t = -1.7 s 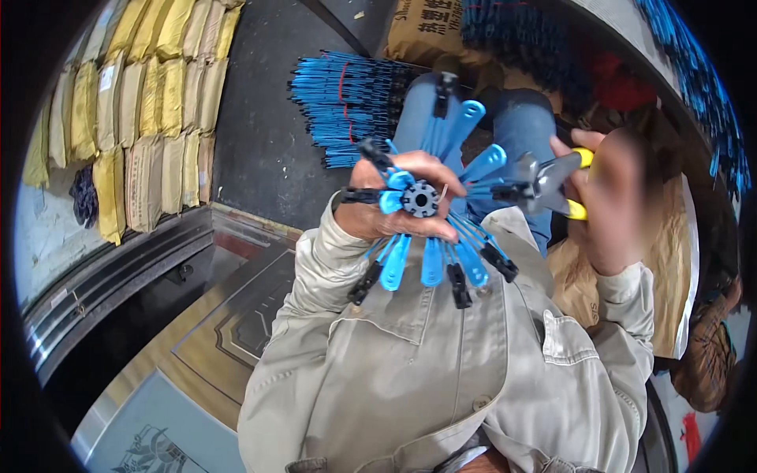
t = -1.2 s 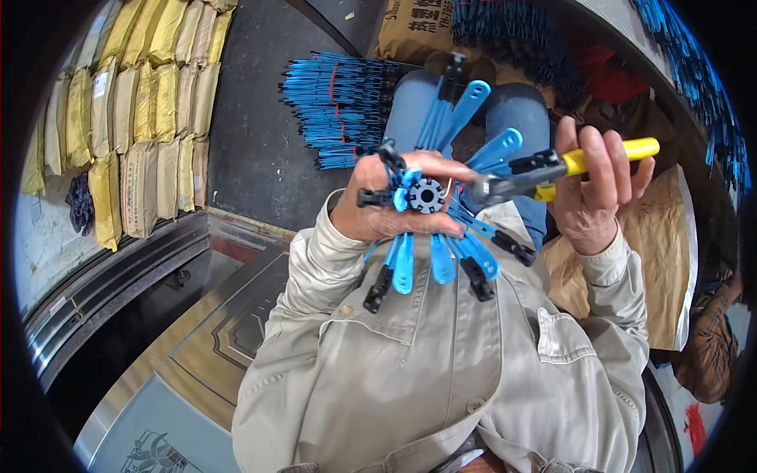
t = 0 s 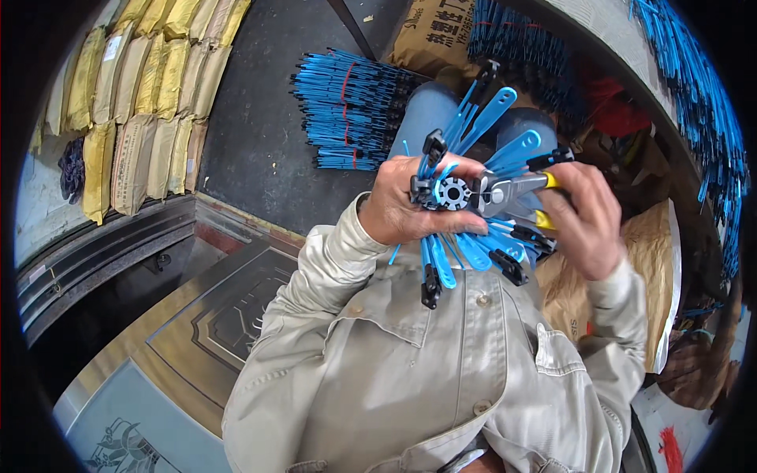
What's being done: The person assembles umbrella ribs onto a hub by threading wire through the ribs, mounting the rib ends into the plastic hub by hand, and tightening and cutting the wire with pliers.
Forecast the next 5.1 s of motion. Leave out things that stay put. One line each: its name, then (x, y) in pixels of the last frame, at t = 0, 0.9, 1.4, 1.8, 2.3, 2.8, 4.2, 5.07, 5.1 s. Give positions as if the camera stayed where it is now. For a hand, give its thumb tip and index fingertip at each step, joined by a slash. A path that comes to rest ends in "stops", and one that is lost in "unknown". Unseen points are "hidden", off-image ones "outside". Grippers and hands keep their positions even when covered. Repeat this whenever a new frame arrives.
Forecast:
blue umbrella rib assembly with grey hub: (453, 194) (453, 209) (456, 214) (441, 196) (450, 201) (456, 193) (460, 178) (448, 163) (449, 141)
yellow-handled pliers: (518, 194) (509, 235) (521, 254) (504, 228) (503, 228) (516, 209) (530, 194) (516, 207) (515, 186)
left hand: (479, 233)/(475, 178) (478, 252)/(487, 199) (470, 271)/(493, 204) (468, 258)/(482, 187) (474, 252)/(486, 192) (483, 238)/(477, 174) (481, 236)/(477, 164) (465, 206)/(463, 155) (465, 190)/(461, 142)
right hand: (529, 211)/(543, 194) (540, 289)/(533, 243) (568, 301)/(524, 254) (544, 275)/(547, 213) (544, 281)/(532, 240) (561, 235)/(544, 202) (550, 222)/(558, 201) (527, 242)/(540, 215) (532, 225)/(547, 198)

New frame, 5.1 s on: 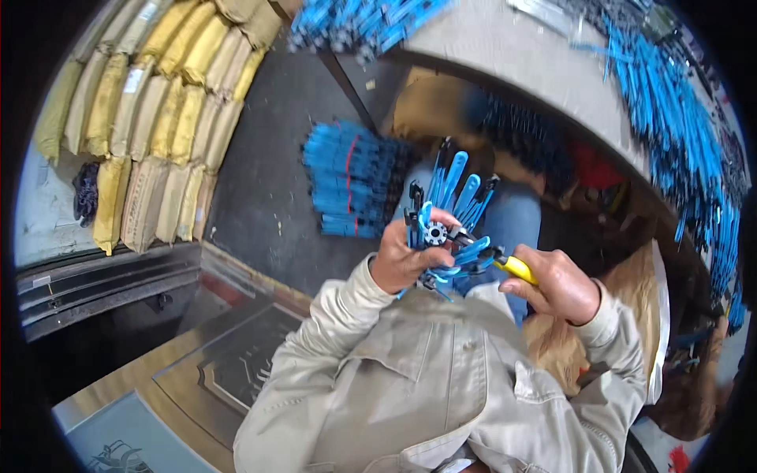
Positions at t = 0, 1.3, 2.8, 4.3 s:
blue umbrella rib assembly with grey hub: (440, 231) outside hidden hidden
yellow-handled pliers: (499, 258) (555, 73) (579, 93) (579, 93)
left hand: (451, 272)/(450, 230) outside (549, 240)/(559, 242) (526, 108)/(530, 93)
right hand: (509, 295)/(522, 271) (581, 106)/(584, 95) (637, 74)/(639, 82) (519, 196)/(523, 191)

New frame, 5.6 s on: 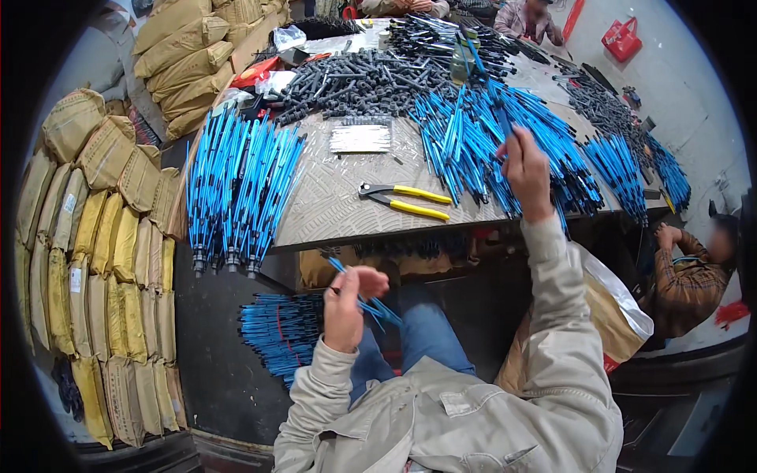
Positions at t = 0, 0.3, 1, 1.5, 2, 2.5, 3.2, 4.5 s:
bunch of blue umbrella ribs: (367, 298) (367, 261) (351, 264) (369, 270) (363, 257) (383, 288) (404, 295) (384, 284)
left hand: (353, 271)/(374, 274) (345, 226)/(360, 212) (339, 231)/(333, 227) (359, 252)/(385, 258) (364, 235)/(378, 216) (352, 249)/(366, 241) (401, 271)/(428, 270) (386, 264)/(401, 261)
right hand: (508, 141)/(504, 130) (451, 267)/(442, 260) (396, 274)/(393, 279) (458, 98)/(470, 105) (458, 217)/(459, 209) (428, 226)/(424, 225) (558, 140)/(563, 138) (468, 102)/(477, 104)

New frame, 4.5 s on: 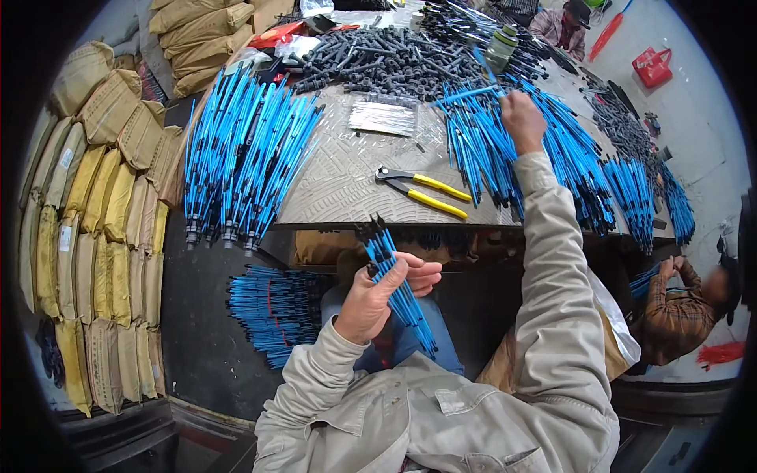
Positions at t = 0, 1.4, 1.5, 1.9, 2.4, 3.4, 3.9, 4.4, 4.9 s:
bunch of blue umbrella ribs: (395, 281) (378, 262) (375, 264) (395, 283) (403, 258) (356, 269) (378, 275) (388, 255) (374, 265)
left hand: (401, 261)/(416, 260) (381, 234)/(382, 226) (374, 233)/(377, 223) (394, 255)/(411, 256) (408, 235)/(421, 230) (347, 236)/(354, 233) (372, 243)/(377, 230) (394, 243)/(398, 235) (366, 255)/(372, 242)
right hand: (500, 102)/(509, 105) (456, 147)/(466, 148) (457, 133)/(471, 133) (520, 145)/(523, 148) (448, 286)/(453, 279) (465, 122)/(479, 126) (546, 268)/(556, 266) (422, 281)/(434, 279) (477, 117)/(481, 115)

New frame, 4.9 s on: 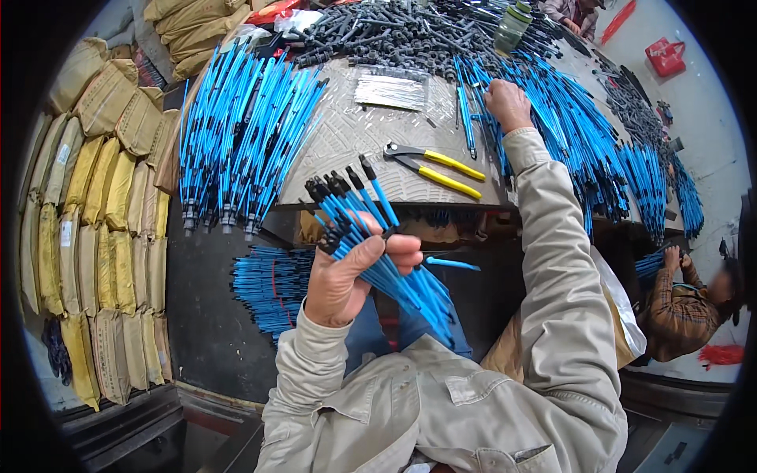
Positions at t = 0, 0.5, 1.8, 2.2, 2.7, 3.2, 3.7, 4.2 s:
bunch of blue umbrella ribs: (381, 251) (377, 255) (401, 260) (393, 288) (415, 280) (400, 315) (348, 321) (390, 287)
left hand: (372, 240)/(378, 226) (389, 246)/(396, 231) (409, 233)/(407, 227) (387, 258)/(389, 250) (441, 315)/(441, 297) (458, 381)/(465, 346) (428, 390)/(428, 361) (400, 303)/(421, 285)
right hand: (488, 91)/(492, 90) (497, 80)/(502, 85) (426, 251)/(440, 254) (459, 118)/(459, 119) (474, 203)/(428, 184) (466, 303)/(378, 308) (443, 334)/(386, 315) (436, 169)/(364, 169)

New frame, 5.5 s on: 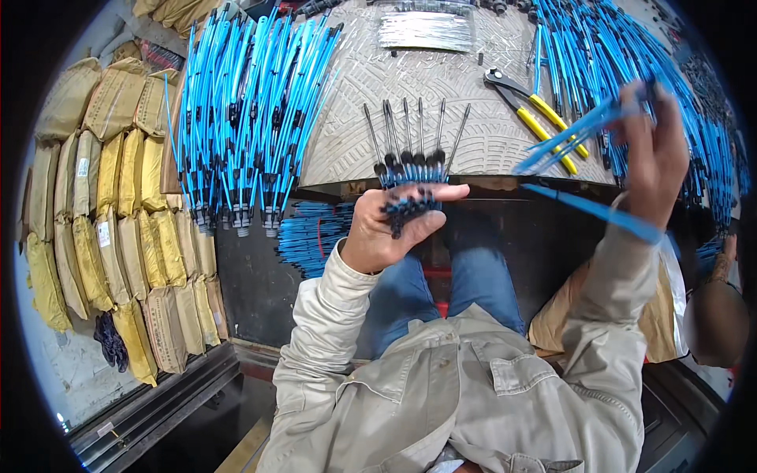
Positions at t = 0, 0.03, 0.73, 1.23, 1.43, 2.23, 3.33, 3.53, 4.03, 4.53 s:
bunch of blue umbrella ribs: (413, 183) (420, 177) (433, 163) (429, 165) (434, 165) (424, 171) (423, 164) stops
single blue folding umbrella rib: (591, 132) (607, 119) hidden hidden hidden hidden hidden hidden hidden hidden
thin metal wire: hidden hidden hidden hidden (420, 18) (432, 138) (484, 148) (469, 144) (451, 146) (449, 145)
left hand: (454, 220)/(463, 203) (456, 216)/(465, 199) (448, 184)/(468, 164) (433, 174)/(454, 153) (447, 195)/(465, 156) (464, 188)/(471, 166) (454, 192)/(463, 165) (452, 195)/(460, 166) (450, 195)/(460, 162) (444, 195)/(455, 162)
right hand: (623, 106)/(624, 99) (634, 81)/(635, 78) (444, 15)/(446, 14) (430, 19)/(433, 17) (426, 21)/(427, 17) (444, 162)/(427, 135) (517, 145)/(503, 133) (517, 163)/(496, 142) (482, 174)/(482, 143) (482, 170)/(476, 143)

